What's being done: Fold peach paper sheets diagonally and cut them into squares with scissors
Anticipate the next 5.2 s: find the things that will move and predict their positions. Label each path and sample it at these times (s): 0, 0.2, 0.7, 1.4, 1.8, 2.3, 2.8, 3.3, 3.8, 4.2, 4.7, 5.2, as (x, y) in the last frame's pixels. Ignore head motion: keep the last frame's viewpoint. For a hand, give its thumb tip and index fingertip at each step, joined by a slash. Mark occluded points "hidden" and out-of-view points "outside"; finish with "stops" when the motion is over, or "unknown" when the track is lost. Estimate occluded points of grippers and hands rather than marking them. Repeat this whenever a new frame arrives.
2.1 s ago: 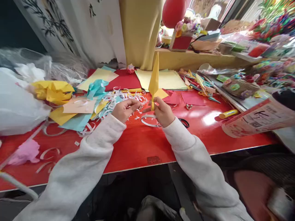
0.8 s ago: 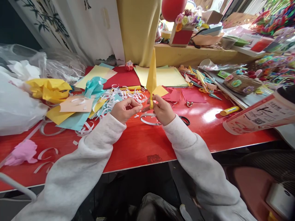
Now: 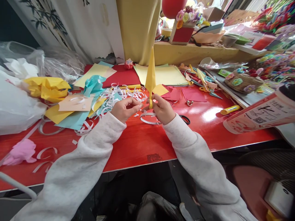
left hand: (144, 106)/(141, 108) (144, 107)/(139, 109) (145, 108)/(139, 109) (144, 107)/(141, 107) (142, 108)/(143, 104) (143, 106)/(141, 106) (143, 108)/(138, 109) (143, 110)/(137, 107) (148, 109)/(141, 110) (137, 98)/(132, 109) (145, 106)/(138, 108) (140, 100)/(131, 114)

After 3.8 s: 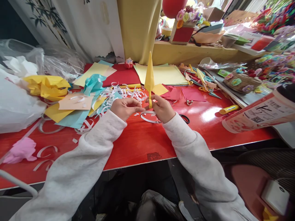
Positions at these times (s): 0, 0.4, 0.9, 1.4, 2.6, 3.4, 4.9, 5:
left hand: (148, 108)/(141, 109) (138, 97)/(133, 108) (145, 105)/(138, 107) (140, 99)/(131, 113) (139, 101)/(140, 102) (142, 106)/(140, 107) (132, 100)/(137, 97) (130, 100)/(136, 94)

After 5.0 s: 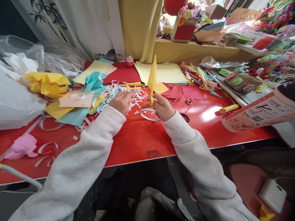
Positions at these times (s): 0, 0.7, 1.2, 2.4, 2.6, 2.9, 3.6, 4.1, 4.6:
left hand: (130, 98)/(136, 92) (135, 99)/(137, 98) (134, 103)/(133, 105) (131, 99)/(127, 103) (131, 100)/(128, 102) (129, 99)/(130, 98) (130, 98)/(128, 96) (130, 98)/(127, 99) (137, 98)/(136, 91)

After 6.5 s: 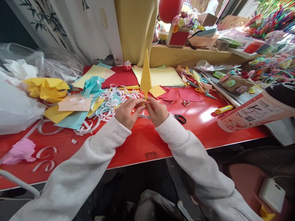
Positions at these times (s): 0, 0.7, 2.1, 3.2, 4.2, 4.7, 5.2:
yellow paper dagger: (146, 79) (148, 80) (177, 99) (178, 104) stops
thin roll of white tape: (144, 115) (144, 115) (144, 115) (151, 116) (157, 119) (148, 128) (145, 133)
left hand: (143, 107)/(146, 101) (140, 104)/(141, 99) (145, 110)/(148, 110) (149, 112)/(146, 109) (142, 113)/(144, 120) (144, 110)/(148, 106) (147, 111)/(143, 112)
right hand: (145, 102)/(142, 100) (143, 104)/(138, 98) (187, 108)/(185, 106) (150, 114)/(150, 115) (156, 113)/(157, 116) (147, 137)/(146, 114) (183, 112)/(186, 111)

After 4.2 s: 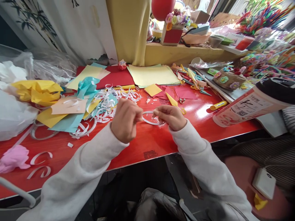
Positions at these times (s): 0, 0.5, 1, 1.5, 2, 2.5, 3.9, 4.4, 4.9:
yellow paper dagger: (174, 103) (174, 103) (173, 102) (136, 104) (154, 123) (156, 85) (124, 84) (127, 103) (129, 104)
thin roll of white tape: (153, 118) (145, 128) (143, 132) stops
left hand: (139, 113)/(141, 120) (140, 110)/(144, 105) (143, 111)/(140, 112) (134, 102)/(133, 102) (130, 99)/(131, 96) (127, 96)/(125, 98) (127, 97)/(127, 98) (128, 100)/(127, 98) (129, 102)/(128, 100)
right hand: (153, 113)/(154, 115) (145, 136)/(143, 114) (179, 110)/(182, 109) (149, 85)/(147, 86) (134, 99)/(132, 96) (135, 102)/(128, 95) (132, 103)/(131, 109) (131, 106)/(129, 104) (131, 107)/(129, 106)

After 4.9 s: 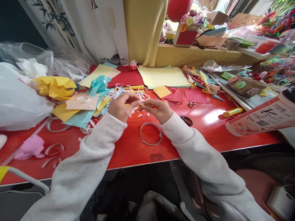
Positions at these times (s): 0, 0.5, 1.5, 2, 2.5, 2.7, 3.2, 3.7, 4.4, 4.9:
yellow paper dagger: (141, 104) (141, 103) (141, 105) (144, 104) (147, 99) (147, 99) (148, 99) (149, 99) (146, 100) (141, 98)
left hand: (139, 102)/(139, 100) (140, 102)/(140, 100) (142, 103)/(140, 104) (140, 104)/(139, 101) (142, 105)/(142, 103) (142, 104)/(142, 103) (142, 105)/(142, 106) (143, 106)/(142, 105) (140, 104)/(142, 104) (130, 97)/(126, 102)
right hand: (141, 108)/(139, 106) (142, 107)/(139, 107) (142, 107)/(141, 109) (143, 106)/(141, 108) (146, 105)/(141, 107) (146, 105)/(141, 108) (145, 106)/(141, 108) (145, 106)/(141, 109) (146, 106)/(142, 108) (147, 103)/(143, 101)

